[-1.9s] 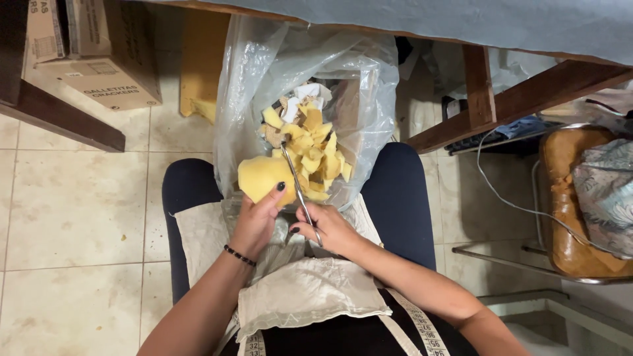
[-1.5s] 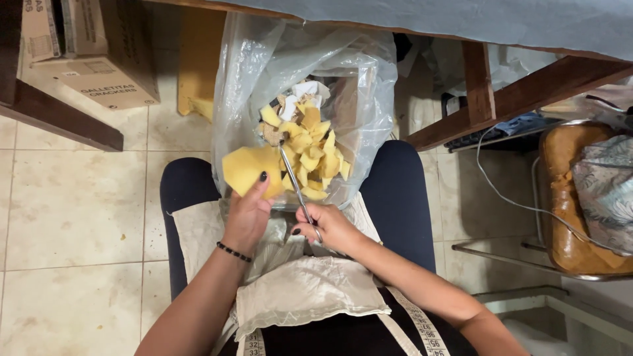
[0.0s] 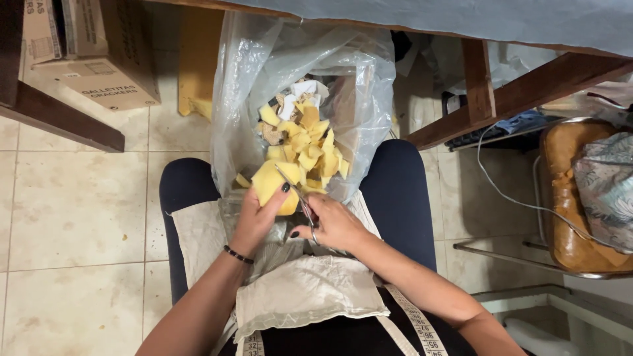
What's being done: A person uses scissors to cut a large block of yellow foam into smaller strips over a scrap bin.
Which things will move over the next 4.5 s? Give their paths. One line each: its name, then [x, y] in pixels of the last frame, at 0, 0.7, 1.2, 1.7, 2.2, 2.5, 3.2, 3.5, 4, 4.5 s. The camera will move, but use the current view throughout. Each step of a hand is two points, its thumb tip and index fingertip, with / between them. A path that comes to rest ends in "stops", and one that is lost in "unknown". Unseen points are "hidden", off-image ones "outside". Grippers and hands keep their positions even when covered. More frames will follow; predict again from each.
metal scissors: [302, 199] [324, 199] [303, 203] [330, 186] [320, 210] [318, 202] [322, 211] [315, 207] [327, 190] [312, 204]
small yellow foam chunk: [276, 186] [269, 187] [275, 197] [276, 191] [279, 199] [281, 192] [288, 199] [284, 196] [276, 185] [273, 188]
left hand: [291, 184]/[286, 172] [260, 179]/[259, 166] [274, 188]/[269, 173] [278, 195]/[267, 170] [288, 192]/[283, 176] [285, 187]/[276, 170] [289, 200]/[281, 173] [284, 198]/[269, 172] [282, 186]/[268, 162] [283, 187]/[271, 170]
right hand: [292, 232]/[308, 215] [315, 235]/[324, 219] [299, 237]/[314, 228] [326, 225]/[337, 219] [316, 242]/[327, 225] [314, 233]/[330, 226] [318, 251]/[330, 222] [317, 240]/[333, 229] [325, 224]/[334, 217] [308, 236]/[321, 223]

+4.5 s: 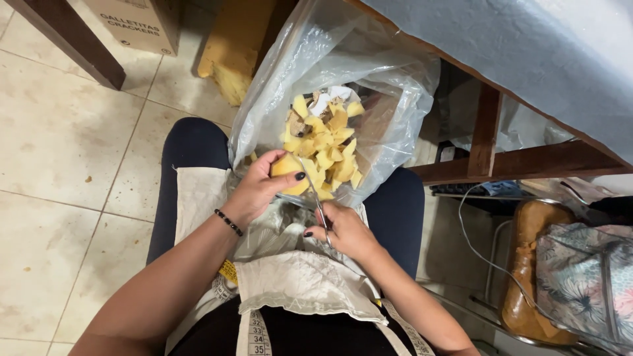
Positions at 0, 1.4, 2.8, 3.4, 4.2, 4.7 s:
metal scissors: [318, 202] [329, 192] [318, 199] [330, 193] [318, 190] [311, 195]
small yellow foam chunk: [290, 174] [291, 161] [295, 171] [296, 158] [296, 161] [300, 170]
left hand: [301, 176]/[292, 156] [295, 166]/[283, 140] [302, 174]/[292, 155] [294, 165]/[286, 145] [294, 164]/[283, 147] [304, 172]/[299, 161]

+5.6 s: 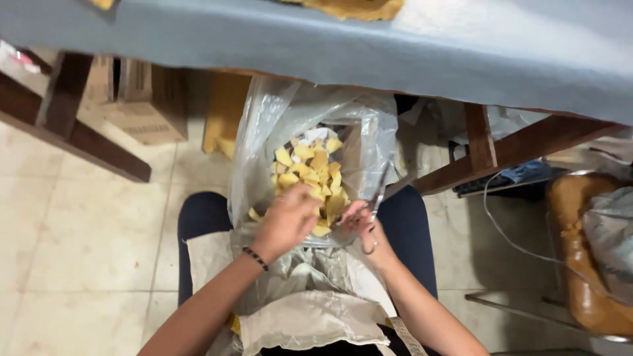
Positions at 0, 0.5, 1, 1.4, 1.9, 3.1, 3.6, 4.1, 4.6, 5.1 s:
metal scissors: [375, 208] [381, 195] [380, 192] [364, 202] [362, 196] [333, 251] [327, 243] [325, 238] [327, 246] [321, 228]
large yellow foam slab: hidden hidden hidden outside outside [271, 195] [270, 200] [267, 200] [273, 205] [279, 211]
left hand: [314, 215]/[316, 203] [318, 138]/[331, 124] [313, 142]/[334, 124] [380, 127]/[369, 145] outside [272, 220]/[273, 208] [282, 231]/[277, 213] [278, 232]/[274, 213] [282, 235]/[276, 215] [285, 245]/[280, 219]
right hand: [357, 215]/[360, 210] [361, 211]/[350, 205] [365, 209]/[354, 210] [349, 206]/[347, 209] [343, 202]/[344, 209] [326, 285]/[334, 269] [317, 274]/[329, 260] [318, 274]/[333, 273] [325, 280]/[333, 265] [309, 261]/[325, 256]

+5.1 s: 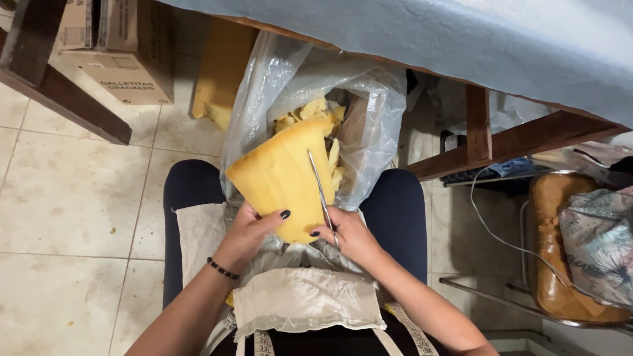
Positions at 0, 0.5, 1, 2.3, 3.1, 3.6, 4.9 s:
metal scissors: [322, 199] [324, 202] [320, 192] [340, 184] [367, 181] [374, 173] [323, 209]
large yellow foam slab: [282, 178] [282, 189] [282, 199] [278, 189] [592, 5] hidden [546, 21]
yellow foam strip: hidden hidden hidden hidden [309, 178] [301, 191] [270, 186]
left hand: [287, 212]/[282, 186] [286, 154]/[274, 155] [290, 167]/[277, 171] [285, 156]/[298, 132] [566, 6]/[577, 22] [286, 177]/[296, 173] [265, 202]/[267, 177]
right hand: [308, 230]/[324, 227] [316, 238]/[331, 231] [313, 227]/[327, 219] [340, 215]/[330, 214] [356, 201]/[347, 193] [361, 192]/[347, 187] [316, 236]/[320, 235]

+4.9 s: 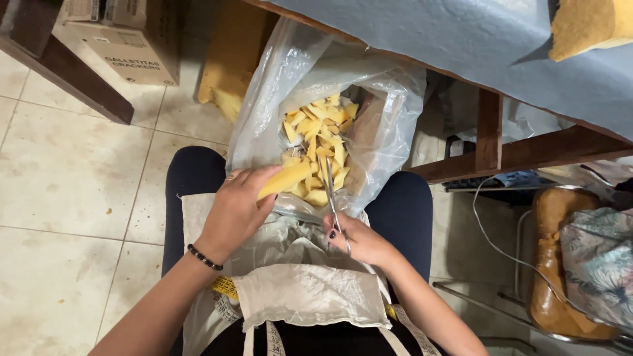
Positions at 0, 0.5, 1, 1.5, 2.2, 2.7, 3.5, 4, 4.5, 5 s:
metal scissors: [332, 206] [324, 198] [323, 216] [322, 201] [318, 202] [317, 210] [323, 216] [314, 210] [322, 219] [313, 210]
yellow foam strip: [283, 180] [293, 186] [287, 181] [286, 181] [289, 180] [299, 184] [306, 184] [299, 181] [295, 189] [288, 182]
left hand: [275, 195]/[279, 170] [295, 203]/[287, 161] [284, 197]/[280, 168] [284, 196]/[283, 168] [289, 193]/[287, 167] [306, 197]/[290, 169] [300, 192]/[288, 172] [297, 184]/[285, 172] [283, 185]/[286, 171] [296, 184]/[287, 170]
right hand: [324, 233]/[327, 232] [315, 233]/[327, 234] [321, 247]/[325, 239] [316, 235]/[325, 238] [310, 235]/[321, 239] [310, 243]/[321, 234] [306, 251]/[322, 227] [306, 239]/[321, 238] [319, 255]/[322, 241] [305, 240]/[319, 236]

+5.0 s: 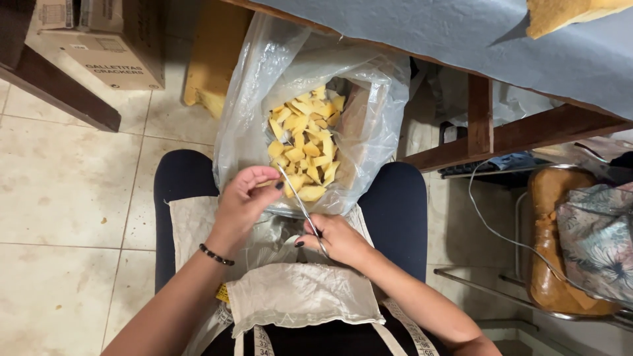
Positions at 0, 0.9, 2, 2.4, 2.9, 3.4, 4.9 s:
metal scissors: [304, 210] [350, 189] [340, 218] [324, 205] [319, 207] [318, 197] [311, 204]
large yellow foam slab: [572, 13] [572, 13] [272, 177] [259, 192] [248, 197] [251, 203] [250, 196]
left hand: [283, 184]/[275, 171] [504, 136]/[537, 77] [226, 159]/[238, 153] [250, 194]/[223, 166] [237, 194]/[215, 168] [243, 196]/[225, 168] [243, 188]/[227, 166]
right hand: [297, 240]/[312, 235] [348, 201]/[328, 206] [333, 255]/[332, 237] [313, 237]/[322, 230] [314, 240]/[321, 238] [314, 232]/[324, 233] [302, 240]/[316, 238]

